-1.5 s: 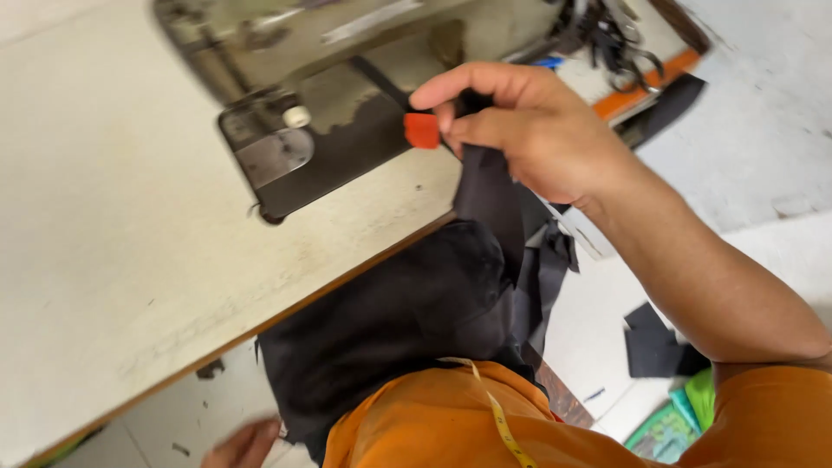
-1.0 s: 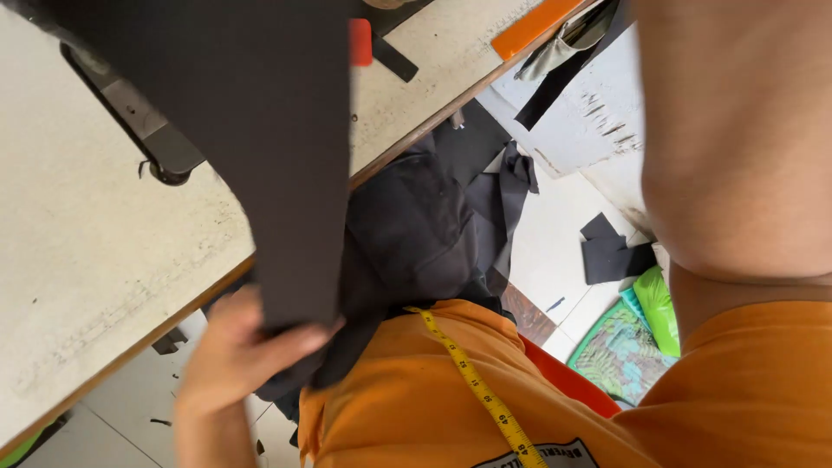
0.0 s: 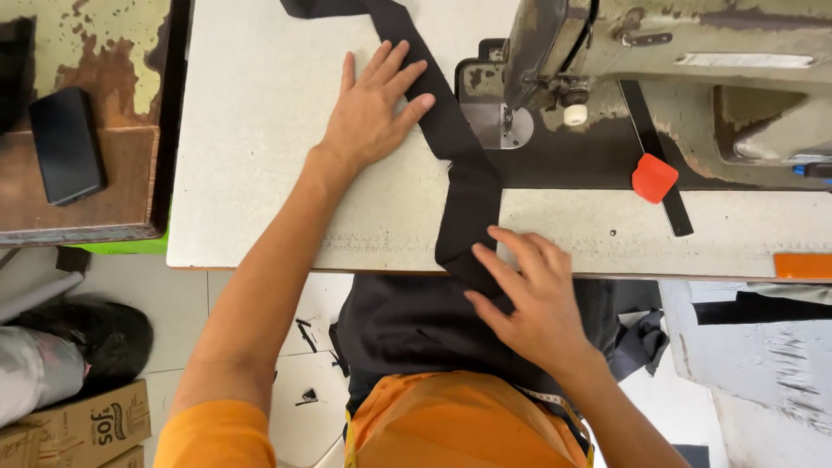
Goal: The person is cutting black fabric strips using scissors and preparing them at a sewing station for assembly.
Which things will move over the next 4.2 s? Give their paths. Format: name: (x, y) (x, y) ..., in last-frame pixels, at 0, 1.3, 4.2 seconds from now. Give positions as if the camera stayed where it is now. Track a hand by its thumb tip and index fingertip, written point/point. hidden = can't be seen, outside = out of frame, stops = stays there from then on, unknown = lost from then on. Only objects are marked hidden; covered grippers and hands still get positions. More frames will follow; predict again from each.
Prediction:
left hand: (428, 96)/(421, 56) (423, 129)/(410, 77) (430, 206)/(403, 137)
right hand: (478, 286)/(479, 254) (656, 263)/(657, 240) outside

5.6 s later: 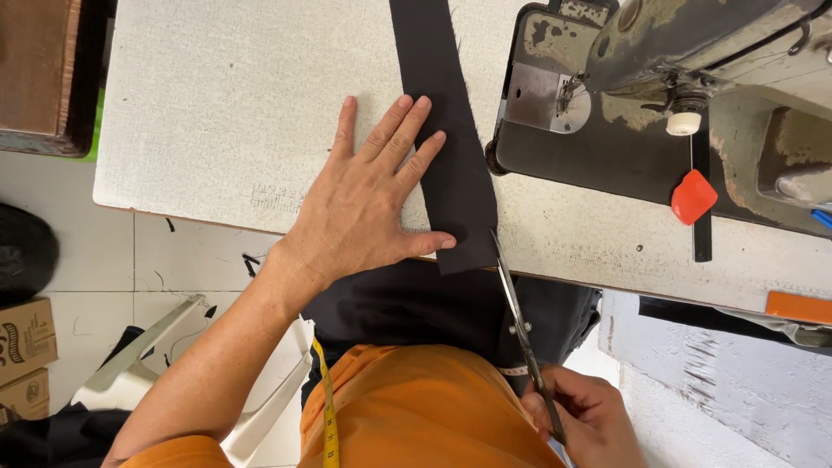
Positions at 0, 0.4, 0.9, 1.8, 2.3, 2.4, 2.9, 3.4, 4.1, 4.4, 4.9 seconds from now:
long black fabric strip: (442, 117) (441, 127) (440, 126) (433, 103) (432, 90) (433, 85) (433, 82) (435, 74) (440, 56) (455, 93) (468, 63)
metal tailor's scissors: (521, 329) (506, 308) (503, 292) (501, 282) (494, 264) (493, 258) (491, 252) (487, 244) (487, 241) (496, 222) (508, 131)
left hand: (460, 244)/(443, 133) (460, 263)/(445, 151) (459, 267)/(444, 151) (459, 228)/(431, 129) (456, 208)/(432, 107) (460, 216)/(434, 117) (460, 213)/(433, 116) (456, 196)/(435, 97) (459, 213)/(445, 116) (462, 204)/(457, 103) (469, 117)/(469, 6)
right hand: (525, 389)/(531, 420) (503, 369)/(511, 390) (498, 350)/(506, 374) (496, 344)/(505, 365) (486, 324)/(494, 348) (482, 318)/(495, 343) (480, 310)/(506, 340) (479, 303)/(505, 332) (480, 298)/(499, 329) (514, 255)/(502, 302) (509, 154)/(506, 201)

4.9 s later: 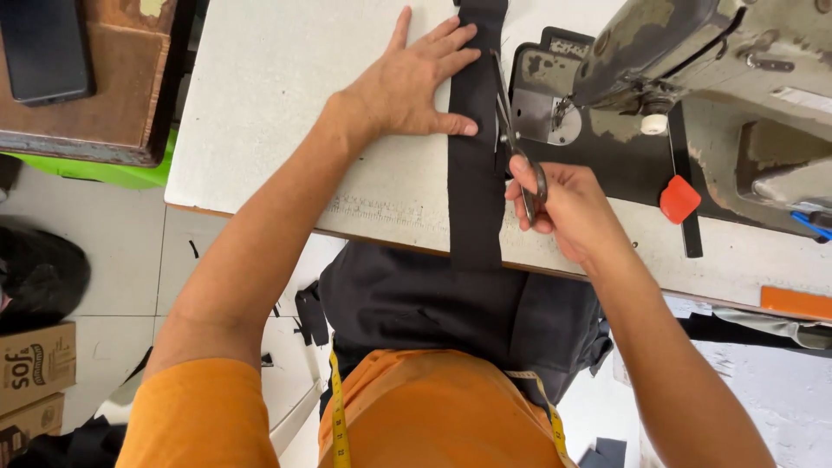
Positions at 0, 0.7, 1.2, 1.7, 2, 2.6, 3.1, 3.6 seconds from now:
long black fabric strip: (476, 91) (480, 106) (491, 99) (495, 92) (495, 91) (496, 88) (502, 99) (507, 112)
metal tailor's scissors: (511, 139) (502, 254) (531, 254) (541, 247) (536, 249) (522, 238) (541, 258) (567, 306)
left hand: (478, 132)/(476, 48) (469, 236)/(476, 148) (454, 239)/(481, 151) (443, 247)/(482, 160) (443, 246)/(481, 161) (442, 246)/(483, 155) (443, 252)/(488, 136) (486, 404)/(472, 348)
right hand: (513, 157)/(512, 198) (503, 299)/(503, 319) (557, 305)/(587, 321) (586, 289)/(616, 287) (581, 288)/(605, 291) (587, 270)/(598, 278) (620, 292)/(636, 294) (605, 369)/(593, 375)

